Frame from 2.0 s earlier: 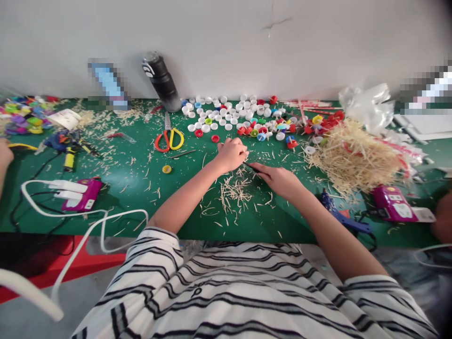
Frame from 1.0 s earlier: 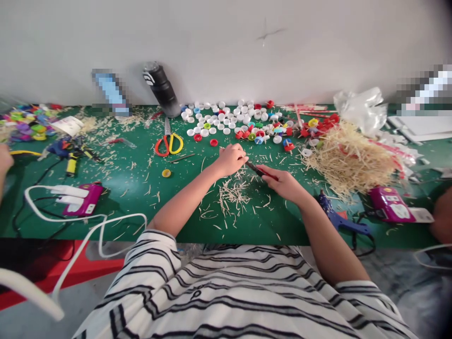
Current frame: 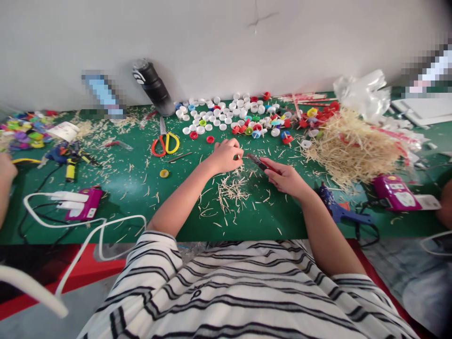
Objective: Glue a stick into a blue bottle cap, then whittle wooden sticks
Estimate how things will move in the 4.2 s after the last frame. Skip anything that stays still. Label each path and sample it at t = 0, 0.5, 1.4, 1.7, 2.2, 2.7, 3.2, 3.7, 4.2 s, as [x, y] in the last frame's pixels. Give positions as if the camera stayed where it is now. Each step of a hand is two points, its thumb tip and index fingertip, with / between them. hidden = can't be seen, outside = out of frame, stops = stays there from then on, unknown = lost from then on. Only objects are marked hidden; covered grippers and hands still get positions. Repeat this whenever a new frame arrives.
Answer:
red utility knife: [261, 165] [262, 165] [262, 165] [261, 165] [261, 167] [258, 173] [250, 169] stops
left hand: [240, 160]/[236, 164] [240, 152]/[236, 160] [242, 153]/[242, 157] [241, 153]/[239, 158] [242, 152]/[240, 156] [242, 155]/[240, 159] [236, 152]/[230, 160] [236, 152]/[229, 158] [235, 151]/[227, 158]
right hand: [265, 172]/[262, 158] [264, 172]/[261, 158] [264, 172]/[261, 158] [265, 172]/[261, 158] [263, 173]/[258, 161] [260, 177]/[249, 167] [254, 172]/[244, 161] [254, 175]/[244, 162] [256, 179]/[246, 167]

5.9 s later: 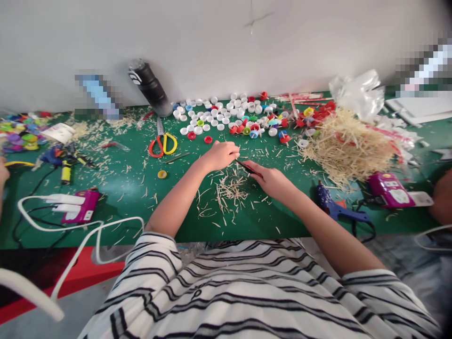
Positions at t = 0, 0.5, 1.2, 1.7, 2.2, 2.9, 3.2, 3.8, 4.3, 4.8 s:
red utility knife: [249, 169] [254, 178] [250, 170] [254, 170] [252, 171] stops
right hand: [253, 174]/[243, 161] [258, 184]/[248, 172] [255, 176]/[244, 164] [257, 174]/[246, 164] unknown

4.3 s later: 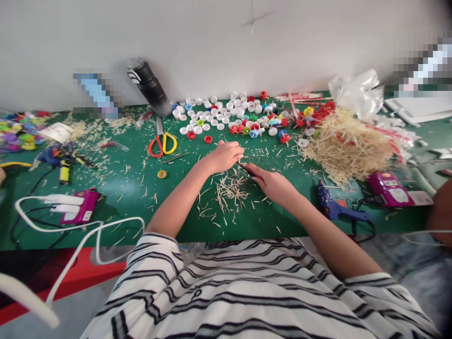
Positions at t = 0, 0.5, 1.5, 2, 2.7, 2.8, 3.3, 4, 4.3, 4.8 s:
red utility knife: [249, 170] [251, 172] [253, 176] [251, 176] [254, 177] [251, 176] [259, 182] [252, 168] stops
right hand: [255, 177]/[246, 164] [256, 178]/[248, 166] [257, 181]/[249, 168] [256, 181]/[247, 168] [256, 183]/[247, 171] [256, 182]/[247, 170] [263, 187]/[253, 176] [253, 172]/[248, 162] [253, 172]/[260, 175] [249, 174]/[259, 178]

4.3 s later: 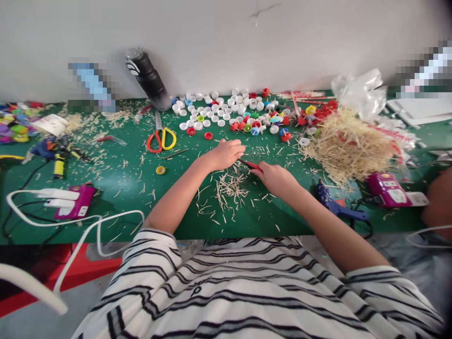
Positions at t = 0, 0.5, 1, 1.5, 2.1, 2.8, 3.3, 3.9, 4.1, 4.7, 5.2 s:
red utility knife: [252, 166] [252, 169] [254, 165] [257, 168] [256, 171] [254, 167] [258, 171] [254, 169] [256, 171] [261, 172] [260, 166]
right hand: [253, 171]/[260, 173] [250, 172]/[259, 176] [253, 167]/[261, 170] [255, 171]/[264, 175] [255, 174]/[265, 179] [253, 170]/[262, 174] [257, 175]/[267, 178] [251, 171]/[261, 176] [256, 174]/[266, 178] [260, 176]/[270, 180] [258, 170]/[268, 174]

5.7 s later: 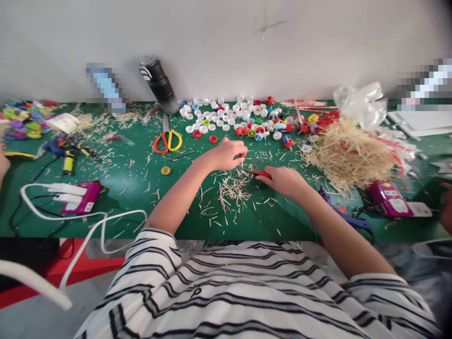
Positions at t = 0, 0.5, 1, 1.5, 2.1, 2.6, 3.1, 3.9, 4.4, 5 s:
red utility knife: [260, 173] [259, 170] [257, 167] [258, 170] [254, 170] [255, 165] [257, 166] [256, 175] [257, 175] [263, 169]
right hand: [257, 176]/[267, 179] [257, 173]/[267, 175] [255, 171]/[263, 174] [254, 172]/[264, 173] [254, 174]/[264, 175] [253, 168]/[262, 171] [256, 170]/[263, 174] [253, 177]/[262, 179] [254, 178]/[264, 180] [259, 173]/[269, 176]

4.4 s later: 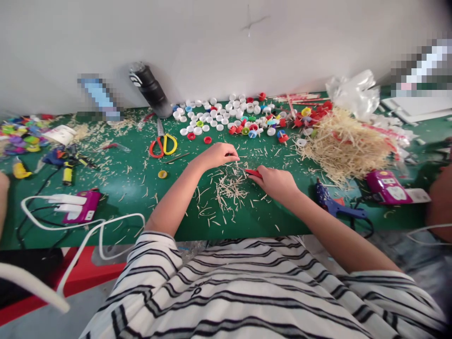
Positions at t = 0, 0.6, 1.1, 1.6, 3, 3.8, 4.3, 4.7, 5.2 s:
red utility knife: [252, 172] [258, 167] [253, 164] [260, 172] [255, 170] [256, 172] [257, 172] [261, 169] [254, 169]
left hand: [238, 158]/[236, 162] [240, 159]/[233, 162] [239, 159]/[231, 162] [239, 158]/[230, 162] [242, 156]/[230, 160] [238, 151]/[227, 156] [234, 155]/[228, 158] [234, 158]/[230, 160] [238, 162]/[234, 164]

